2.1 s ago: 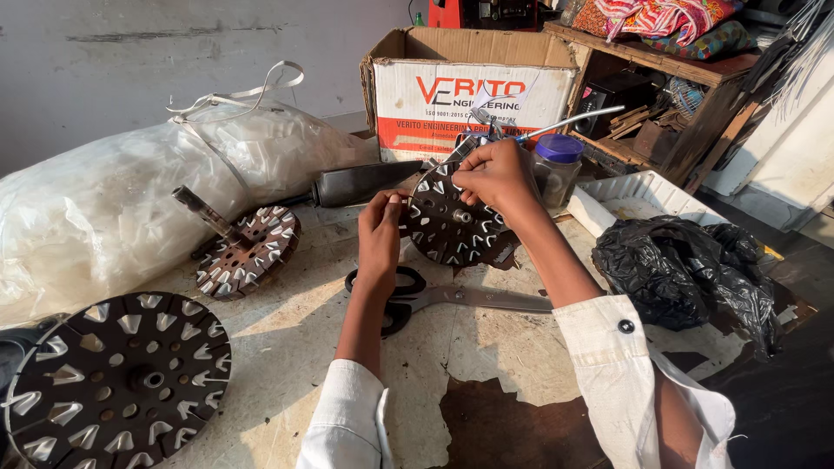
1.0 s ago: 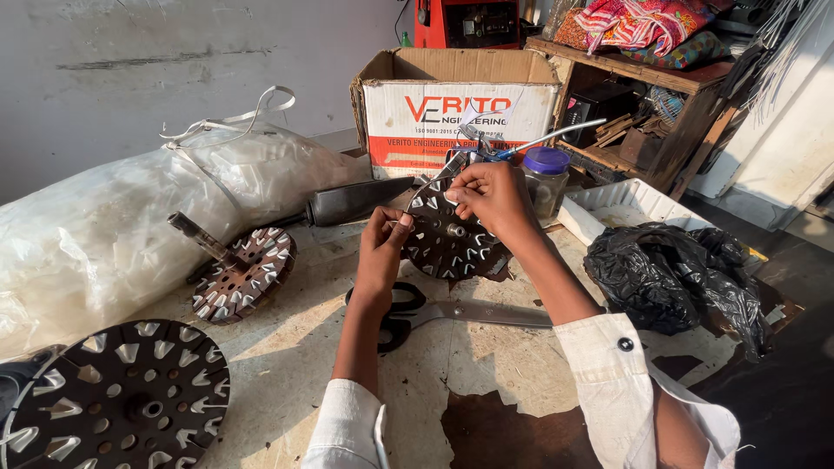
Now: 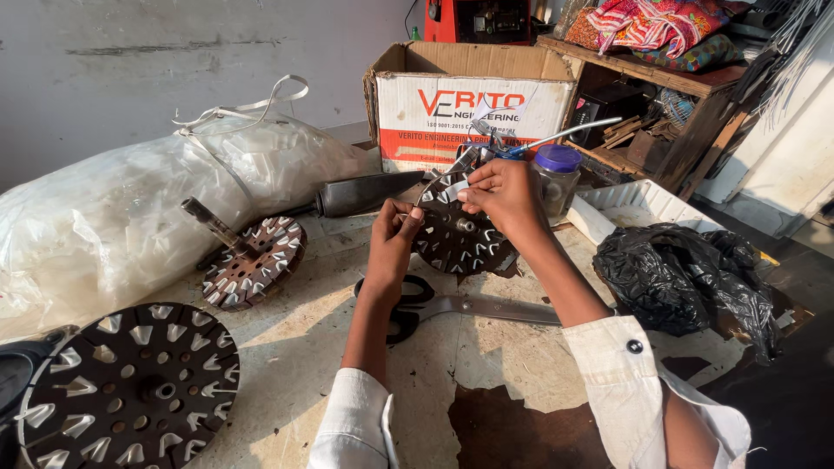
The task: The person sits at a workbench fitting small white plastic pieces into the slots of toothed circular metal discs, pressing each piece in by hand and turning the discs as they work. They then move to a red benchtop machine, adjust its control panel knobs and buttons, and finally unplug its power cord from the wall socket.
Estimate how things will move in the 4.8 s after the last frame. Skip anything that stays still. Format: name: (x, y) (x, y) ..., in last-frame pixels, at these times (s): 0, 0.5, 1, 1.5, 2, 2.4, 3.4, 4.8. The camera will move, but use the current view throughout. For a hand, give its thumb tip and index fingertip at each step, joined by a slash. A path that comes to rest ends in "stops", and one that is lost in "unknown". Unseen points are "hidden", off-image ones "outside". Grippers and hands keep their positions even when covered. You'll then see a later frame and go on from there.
small white plastic piece: (455, 190) (447, 193) (431, 204) (431, 205) (441, 192) (483, 184) (449, 187) hidden
left hand: (417, 210)/(416, 219) (421, 206)/(412, 184) (421, 201)/(422, 191) (422, 202)/(423, 199) (428, 196)/(438, 197) (428, 197)/(433, 182) (416, 208)/(425, 187) (419, 207)/(425, 185)
right hand: (463, 192)/(469, 184) (456, 188)/(449, 185) (436, 223)/(427, 192) (434, 221)/(432, 199) (449, 197)/(455, 189) (487, 182)/(488, 186) (452, 188)/(453, 184) (458, 192)/(459, 181)

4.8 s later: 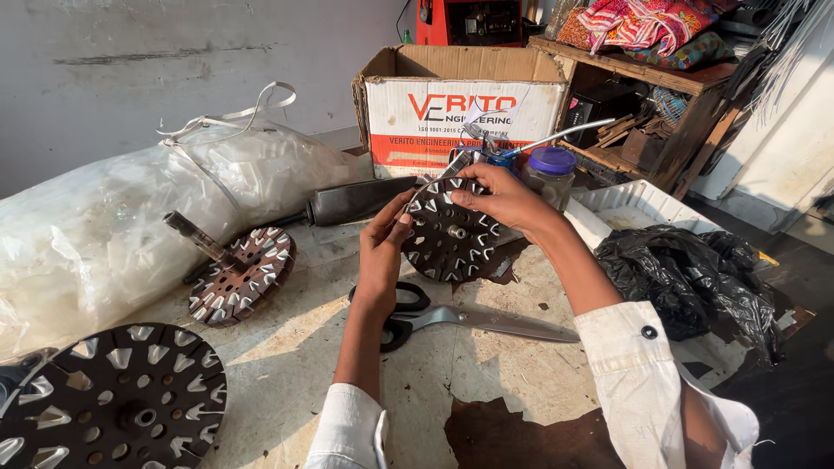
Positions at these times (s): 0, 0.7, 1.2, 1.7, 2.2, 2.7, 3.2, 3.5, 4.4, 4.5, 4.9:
black slotted metal disc with white inserts: (451, 231) (452, 230) (451, 230) (465, 226) (478, 218) (475, 220) (461, 228) (462, 226) (460, 234) stops
small white plastic piece: hidden hidden hidden hidden hidden hidden hidden hidden (432, 184) (432, 182) (421, 170)
left hand: (411, 215)/(417, 192) (410, 214)/(416, 194) (406, 219)/(412, 195) (354, 264)/(345, 234) (366, 284)/(343, 270) (348, 265)/(337, 261) (354, 268)/(338, 255) (357, 269)/(338, 253) (422, 196)/(419, 193) (428, 195)/(421, 193) (430, 188)/(431, 177)
right hand: (450, 197)/(451, 187) (446, 201)/(450, 188) (443, 201)/(458, 180) (460, 209)/(461, 188) (484, 195)/(482, 190) (481, 208)/(477, 185) (463, 218)/(460, 182) (466, 218)/(457, 187) (445, 174)/(454, 169) (437, 171)/(445, 163) (428, 167)/(431, 177)

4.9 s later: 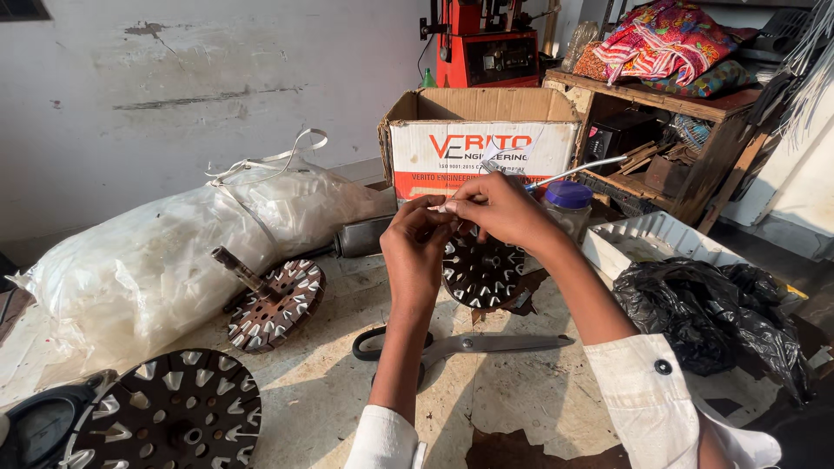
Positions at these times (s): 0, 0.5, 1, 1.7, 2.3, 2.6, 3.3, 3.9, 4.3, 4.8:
small white plastic piece: (442, 207) (441, 206) (439, 199) (449, 238) (459, 238) (464, 238) (464, 237) (473, 243) (464, 242) (464, 244)
left hand: (450, 224)/(450, 215) (433, 208)/(429, 200) (434, 209)/(426, 200) (442, 236)/(442, 233) (455, 240)/(451, 236) (460, 239)/(451, 234) (433, 231)/(436, 225) (469, 266)/(463, 250) stops
right hand: (448, 204)/(451, 214) (451, 211)/(448, 196) (451, 203)/(445, 191) (456, 249)/(452, 231) (469, 253)/(461, 228) (471, 258)/(464, 229) (465, 244)/(467, 230) (467, 251)/(467, 237) (467, 246)/(463, 238) (469, 241)/(472, 237)

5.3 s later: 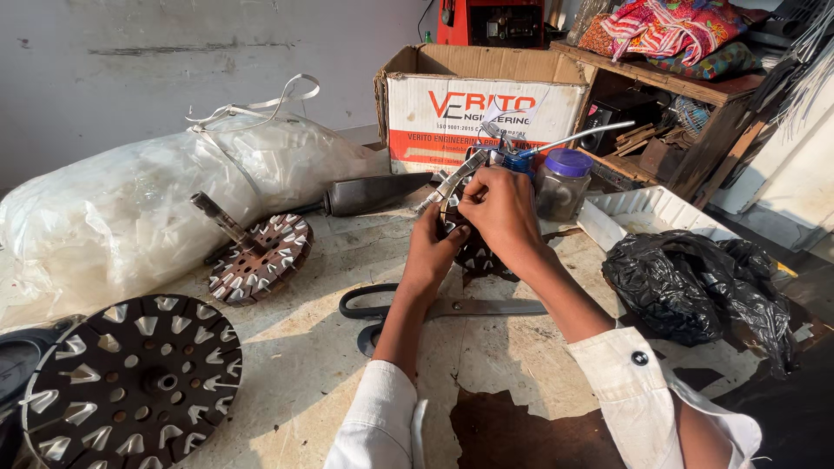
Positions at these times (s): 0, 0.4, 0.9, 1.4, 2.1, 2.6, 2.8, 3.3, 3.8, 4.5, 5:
left hand: (467, 229)/(461, 212) (468, 229)/(460, 208) (466, 230)/(459, 207) (466, 231)/(459, 209) (466, 231)/(458, 203) (463, 230)/(453, 196) (464, 230)/(455, 197) (452, 215)/(452, 195) (458, 210)/(446, 196) (442, 208)/(439, 202) (444, 205)/(442, 203)
right hand: (466, 201)/(471, 197) (462, 207)/(467, 195) (461, 203)/(465, 199) (462, 199)/(464, 199) (458, 199)/(463, 198) (450, 219)/(458, 207) (451, 217)/(459, 204) (470, 201)/(461, 183) (465, 205)/(459, 195) (456, 204)/(455, 199) (452, 215)/(448, 195)

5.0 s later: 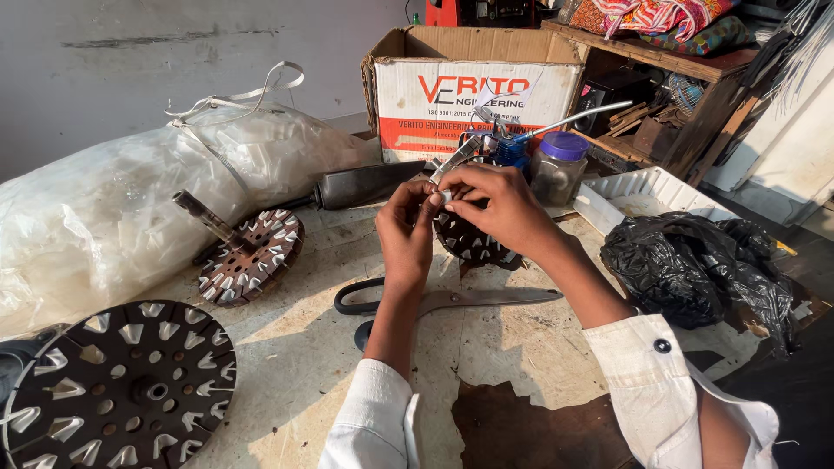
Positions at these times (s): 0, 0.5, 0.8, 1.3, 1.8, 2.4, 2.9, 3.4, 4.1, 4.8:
small white plastic piece: (444, 197) (450, 187) (464, 187) (461, 188) (462, 187) (464, 188) (446, 193) (441, 200) (445, 190) (462, 171)
left hand: (438, 195)/(436, 192) (430, 191)/(437, 186) (444, 194)/(448, 186) (445, 194)/(457, 194) (445, 193)/(460, 191) (440, 195)/(455, 190) (439, 185)/(441, 187) (428, 187)/(440, 196) (428, 183)/(444, 190) (447, 194)/(456, 193)
right hand: (446, 206)/(442, 184) (457, 198)/(456, 184) (468, 197)/(470, 188) (462, 192)/(468, 186) (455, 190)/(469, 185) (461, 199)/(467, 183) (450, 195)/(462, 196) (446, 213)/(446, 199) (455, 198)/(458, 187) (466, 189)/(466, 183)

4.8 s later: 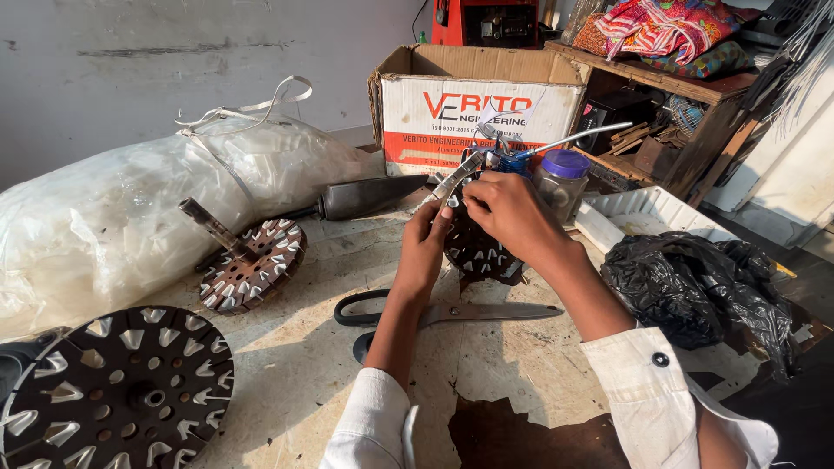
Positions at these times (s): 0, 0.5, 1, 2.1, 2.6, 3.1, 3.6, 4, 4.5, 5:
left hand: (449, 208)/(458, 207) (449, 210)/(456, 207) (447, 209)/(458, 206) (445, 207)/(452, 196) (424, 221)/(421, 233) (325, 236)/(344, 231) (357, 227)/(381, 217) (352, 211)/(388, 199) (352, 210)/(396, 206) (363, 213)/(399, 212)
right hand: (468, 204)/(467, 198) (465, 202)/(476, 196) (470, 223)/(488, 182) (489, 183)/(486, 168) (512, 177)/(514, 167) (369, 290)/(334, 293) (227, 306)/(172, 294) (66, 244)/(62, 239) (34, 279)/(31, 285) (48, 279)/(47, 276)

